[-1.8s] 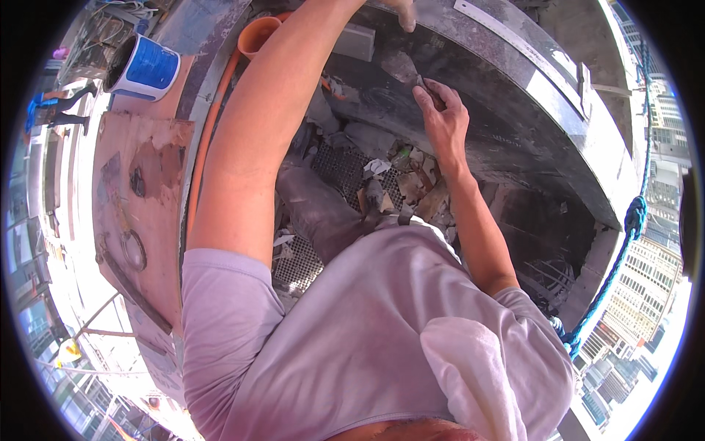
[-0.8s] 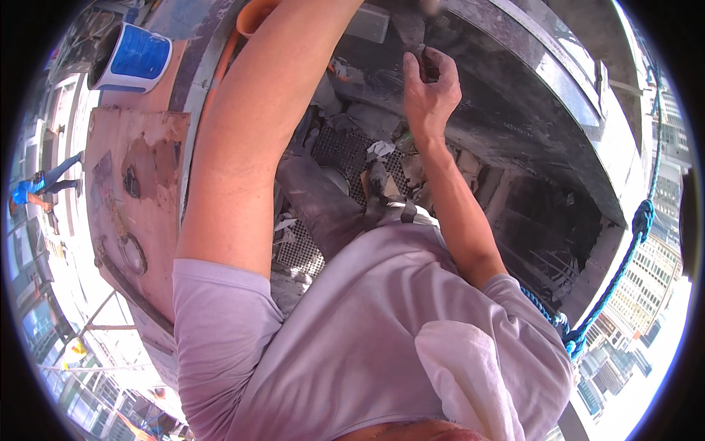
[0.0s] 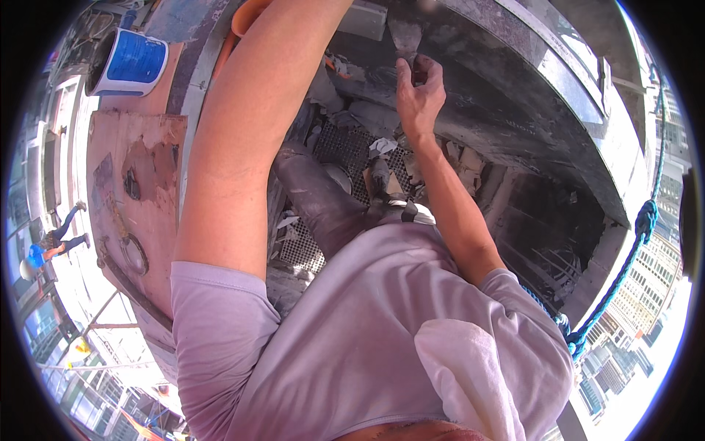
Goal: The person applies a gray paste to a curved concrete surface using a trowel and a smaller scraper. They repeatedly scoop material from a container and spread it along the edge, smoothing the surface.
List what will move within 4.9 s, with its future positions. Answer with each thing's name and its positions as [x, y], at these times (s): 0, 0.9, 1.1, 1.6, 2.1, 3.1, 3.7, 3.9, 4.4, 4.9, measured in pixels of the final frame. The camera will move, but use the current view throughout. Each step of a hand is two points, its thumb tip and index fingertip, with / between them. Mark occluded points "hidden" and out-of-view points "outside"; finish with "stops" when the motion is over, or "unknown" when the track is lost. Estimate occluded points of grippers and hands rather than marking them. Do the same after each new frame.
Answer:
narrow metal putty scraper: [409, 53] [403, 61] [403, 76] [429, 127] [437, 124] [428, 124] [229, 94] [180, 128] [147, 148] [135, 149]
wide metal putty trowel: hidden hidden hidden hidden hidden [264, 135] [94, 195] [119, 217] [132, 201] [142, 188]
left hand: [423, 1]/outside [425, 1]/outside [424, 1]/outside [418, 2]/outside [427, 7]/outside [266, 120]/[242, 119] [110, 209]/[107, 212] [127, 239]/[122, 230] [129, 219]/[127, 206] [146, 214]/[141, 196]
right hand: [401, 61]/[417, 59] [397, 69]/[412, 67] [399, 85]/[412, 82] [433, 135]/[432, 133] [444, 135]/[439, 132] [438, 119]/[430, 122] [236, 88]/[235, 94] [184, 114]/[189, 113] [144, 142]/[152, 138] [141, 135]/[125, 128]

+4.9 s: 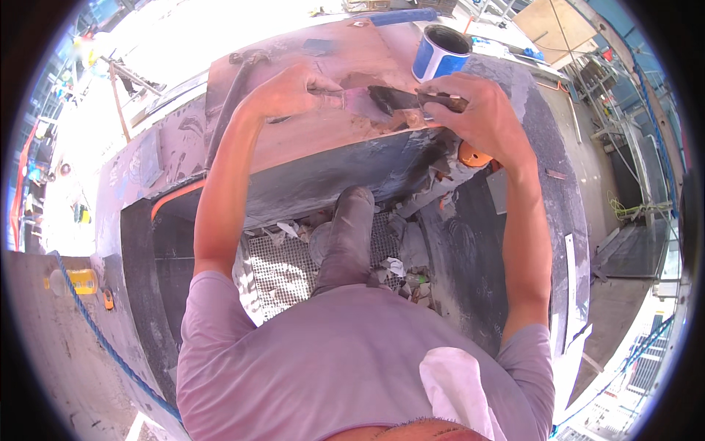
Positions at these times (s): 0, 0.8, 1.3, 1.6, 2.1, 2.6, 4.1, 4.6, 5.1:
narrow metal putty scraper: [416, 100] [535, 293] [514, 304] [525, 327] [514, 356] [508, 360] [516, 370] [503, 357] [514, 378]
wide metal putty trowel: [352, 99] [516, 223] [513, 281] [494, 294] [502, 320] [511, 317] stops
left hand: [335, 108]/[340, 97] [496, 233]/[503, 219] [491, 286]/[505, 275] [475, 292]/[486, 284] [492, 306]/[499, 311] [501, 308]/[509, 303] [507, 300]/[516, 300] [506, 306]/[511, 304] [507, 306]/[511, 305]
right hand: [434, 107]/[428, 89] [527, 302]/[534, 292] [512, 314]/[510, 303] [519, 338]/[524, 326] [501, 367]/[518, 363] [489, 376]/[510, 369] [502, 366]/[523, 373] [483, 366]/[508, 364] [495, 379]/[518, 383]

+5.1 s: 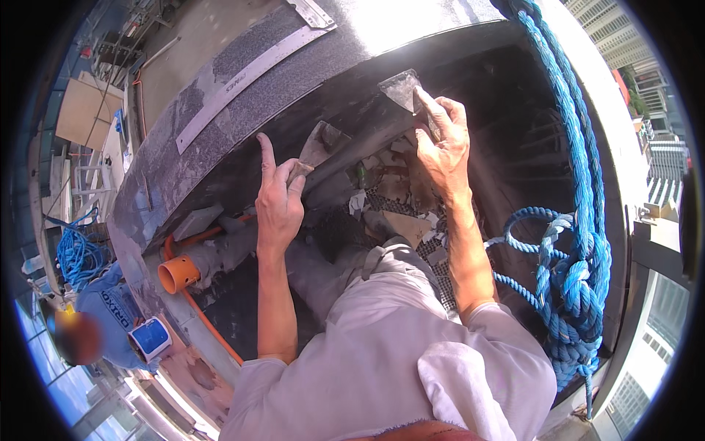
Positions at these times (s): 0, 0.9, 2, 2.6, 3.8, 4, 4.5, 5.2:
narrow metal putty scraper: [412, 98] [426, 69] [433, 71] [436, 64] [341, 115] [337, 109] [337, 110] [373, 95]
right hand: [420, 129]/[416, 92] [431, 94]/[432, 59] [431, 100]/[437, 64] [449, 92]/[448, 58] [359, 141]/[345, 105] [355, 132]/[340, 100] [355, 136]/[338, 101] [385, 121]/[376, 85]

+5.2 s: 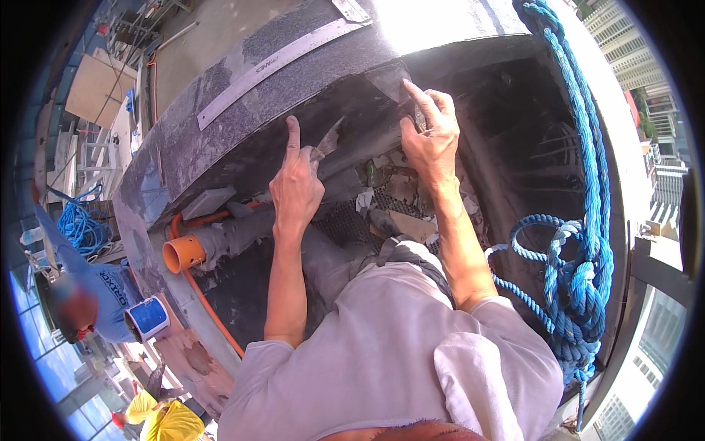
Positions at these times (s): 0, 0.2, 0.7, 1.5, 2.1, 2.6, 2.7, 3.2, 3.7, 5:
narrow metal putty scraper: [400, 92] [398, 89] [374, 101] [368, 147] [483, 77] [492, 63] [485, 59] [502, 58] [507, 61] [499, 64]
right hand: [409, 118]/[404, 82] [407, 113]/[403, 78] [388, 126]/[379, 92] [393, 165]/[375, 139] [484, 105]/[489, 74] [496, 89]/[495, 58] [496, 86]/[494, 55] [511, 83]/[508, 53] [506, 81]/[512, 54] [506, 85]/[505, 57]

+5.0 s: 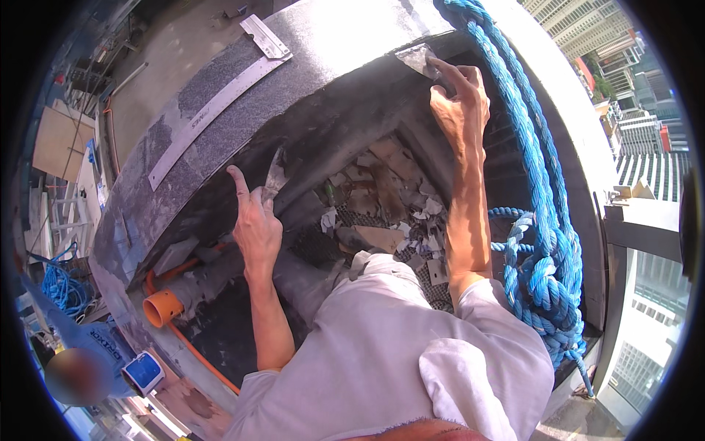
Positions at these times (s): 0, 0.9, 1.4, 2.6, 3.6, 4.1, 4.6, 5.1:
narrow metal putty scraper: [427, 67] [452, 55] [437, 67] [324, 171] [463, 54] [463, 52] [462, 51] [461, 46]
right hand: [438, 86]/[433, 58] [450, 76]/[456, 49] [437, 81]/[443, 56] [354, 186]/[331, 165] [453, 65]/[467, 48] [465, 70]/[469, 48] [464, 73]/[467, 48] [462, 75]/[466, 52]

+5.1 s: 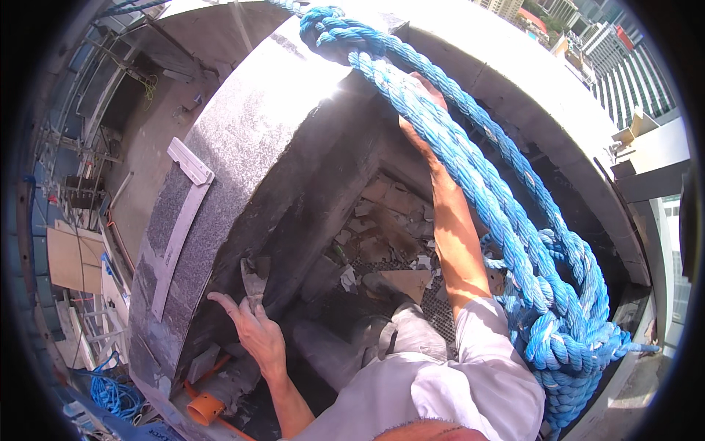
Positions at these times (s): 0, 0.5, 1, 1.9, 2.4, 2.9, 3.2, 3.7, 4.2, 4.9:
narrow metal putty scraper: [388, 71] [384, 66] [391, 62] [400, 44] [406, 45] [409, 45] [406, 44] [416, 42] [410, 46] [433, 44]
right hand: [405, 101]/[396, 74] [395, 90]/[392, 65] [401, 80]/[398, 56] [397, 67]/[405, 43] [411, 72]/[412, 51] [406, 66]/[415, 47] [394, 69]/[403, 48] [420, 59]/[422, 47] [405, 65]/[415, 50] [430, 62]/[437, 48]

